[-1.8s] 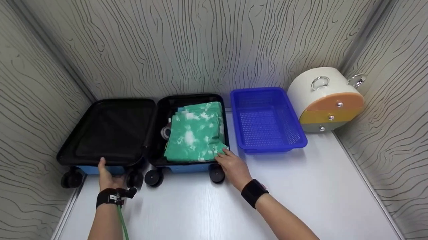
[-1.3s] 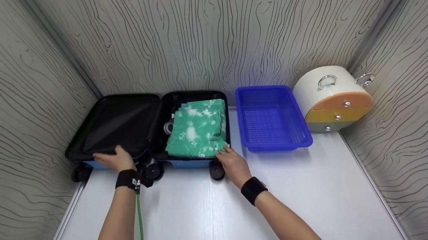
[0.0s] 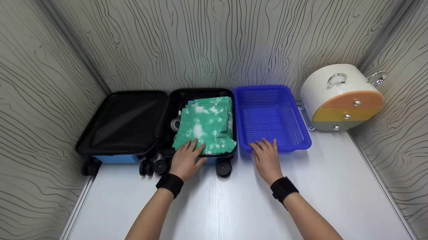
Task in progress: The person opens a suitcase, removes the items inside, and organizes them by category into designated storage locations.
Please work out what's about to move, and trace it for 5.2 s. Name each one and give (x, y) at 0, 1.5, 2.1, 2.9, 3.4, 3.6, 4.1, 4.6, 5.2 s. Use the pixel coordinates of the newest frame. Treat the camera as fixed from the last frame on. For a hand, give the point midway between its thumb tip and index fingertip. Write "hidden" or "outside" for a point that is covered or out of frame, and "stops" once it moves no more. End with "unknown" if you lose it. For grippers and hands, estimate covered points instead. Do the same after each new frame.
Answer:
green tie-dye garment: (205, 126) (205, 125) (206, 124) (208, 121) (205, 126) (207, 129) (208, 130) (234, 110) (266, 108)
left hand: (211, 157) (187, 141) (183, 133) (187, 133) (187, 139) (190, 143) (194, 135) (218, 122) (251, 122)
right hand: (257, 154) (234, 155) (241, 149) (235, 140) (235, 137) (235, 141) (235, 141) (263, 128) (296, 125)

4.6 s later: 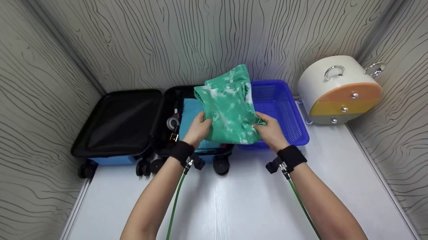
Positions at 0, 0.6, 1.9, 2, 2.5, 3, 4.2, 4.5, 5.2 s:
green tie-dye garment: (229, 108) (262, 104) (263, 115) stops
folded light blue garment: (192, 119) (192, 119) (192, 119) (192, 119) (192, 119) (192, 119) (197, 127) (197, 125) (197, 123)
left hand: (214, 119) (247, 118) (266, 142) (265, 148) (263, 150) (230, 129) (189, 139) (189, 142) (191, 137)
right hand: (260, 124) (293, 120) (290, 130) (290, 132) (291, 135) (273, 125) (225, 136) (224, 136) (217, 132)

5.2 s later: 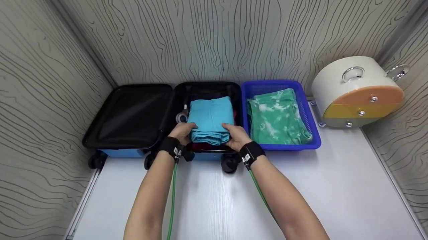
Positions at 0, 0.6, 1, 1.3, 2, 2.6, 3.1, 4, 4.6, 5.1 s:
folded light blue garment: (211, 120) (215, 122) (216, 123) (224, 114) (262, 106) (270, 111) (271, 113) stops
folded red shirt: (206, 146) (206, 146) (206, 146) (206, 146) (206, 146) (206, 146) (206, 146) (206, 146) (206, 146) (214, 131)
left hand: (200, 133) (206, 130) (204, 130) (212, 122) (246, 117) (260, 119) (277, 136) (226, 126) (204, 133) (205, 145)
right hand: (226, 130) (232, 132) (241, 129) (251, 124) (290, 122) (296, 126) (294, 127) (272, 128) (245, 125) (234, 133)

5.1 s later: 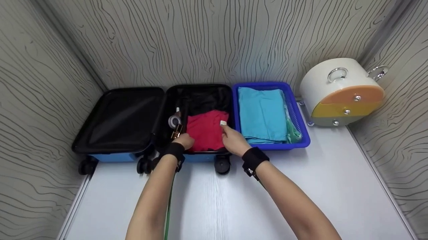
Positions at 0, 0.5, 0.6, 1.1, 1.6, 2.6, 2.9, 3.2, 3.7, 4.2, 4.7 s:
folded red shirt: (207, 131) (209, 130) (209, 129) (210, 129) (211, 127) (214, 123) (212, 127) (212, 132) (214, 129) (229, 113) (255, 101)
left hand: (198, 147) (202, 149) (202, 150) (200, 146) (201, 140) (203, 134) (200, 138) (203, 139) (210, 132) (224, 116) (249, 107)
right hand: (226, 135) (227, 136) (227, 136) (228, 136) (230, 136) (230, 130) (226, 135) (231, 136) (225, 133) (236, 120) (268, 112)

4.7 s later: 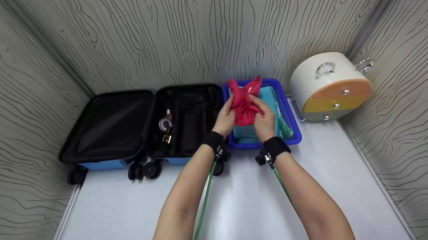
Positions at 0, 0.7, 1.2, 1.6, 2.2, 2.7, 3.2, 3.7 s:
folded red shirt: (244, 101) (252, 115) (254, 116) stops
left hand: (239, 106) (243, 124) (246, 127) (244, 128) (221, 127) (183, 134) (182, 159) (184, 160)
right hand: (259, 110) (277, 122) (279, 131) (279, 132) (294, 127) (330, 105) (342, 92) (341, 92)

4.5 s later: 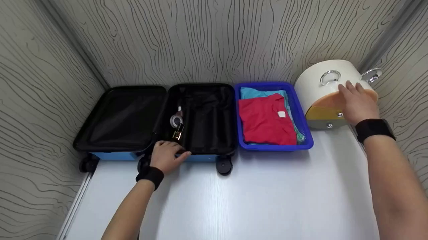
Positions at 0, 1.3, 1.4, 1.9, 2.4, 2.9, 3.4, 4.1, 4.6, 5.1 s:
white organizer box with colored drawers: (336, 94) (339, 106) (340, 107) (345, 117) (346, 117) (349, 125) (361, 157) (341, 184) (311, 184) (312, 185)
right hand: (348, 102) (349, 112) (351, 115) (357, 121) (350, 103) (355, 115) (366, 127) (327, 141) (305, 145) (305, 145)

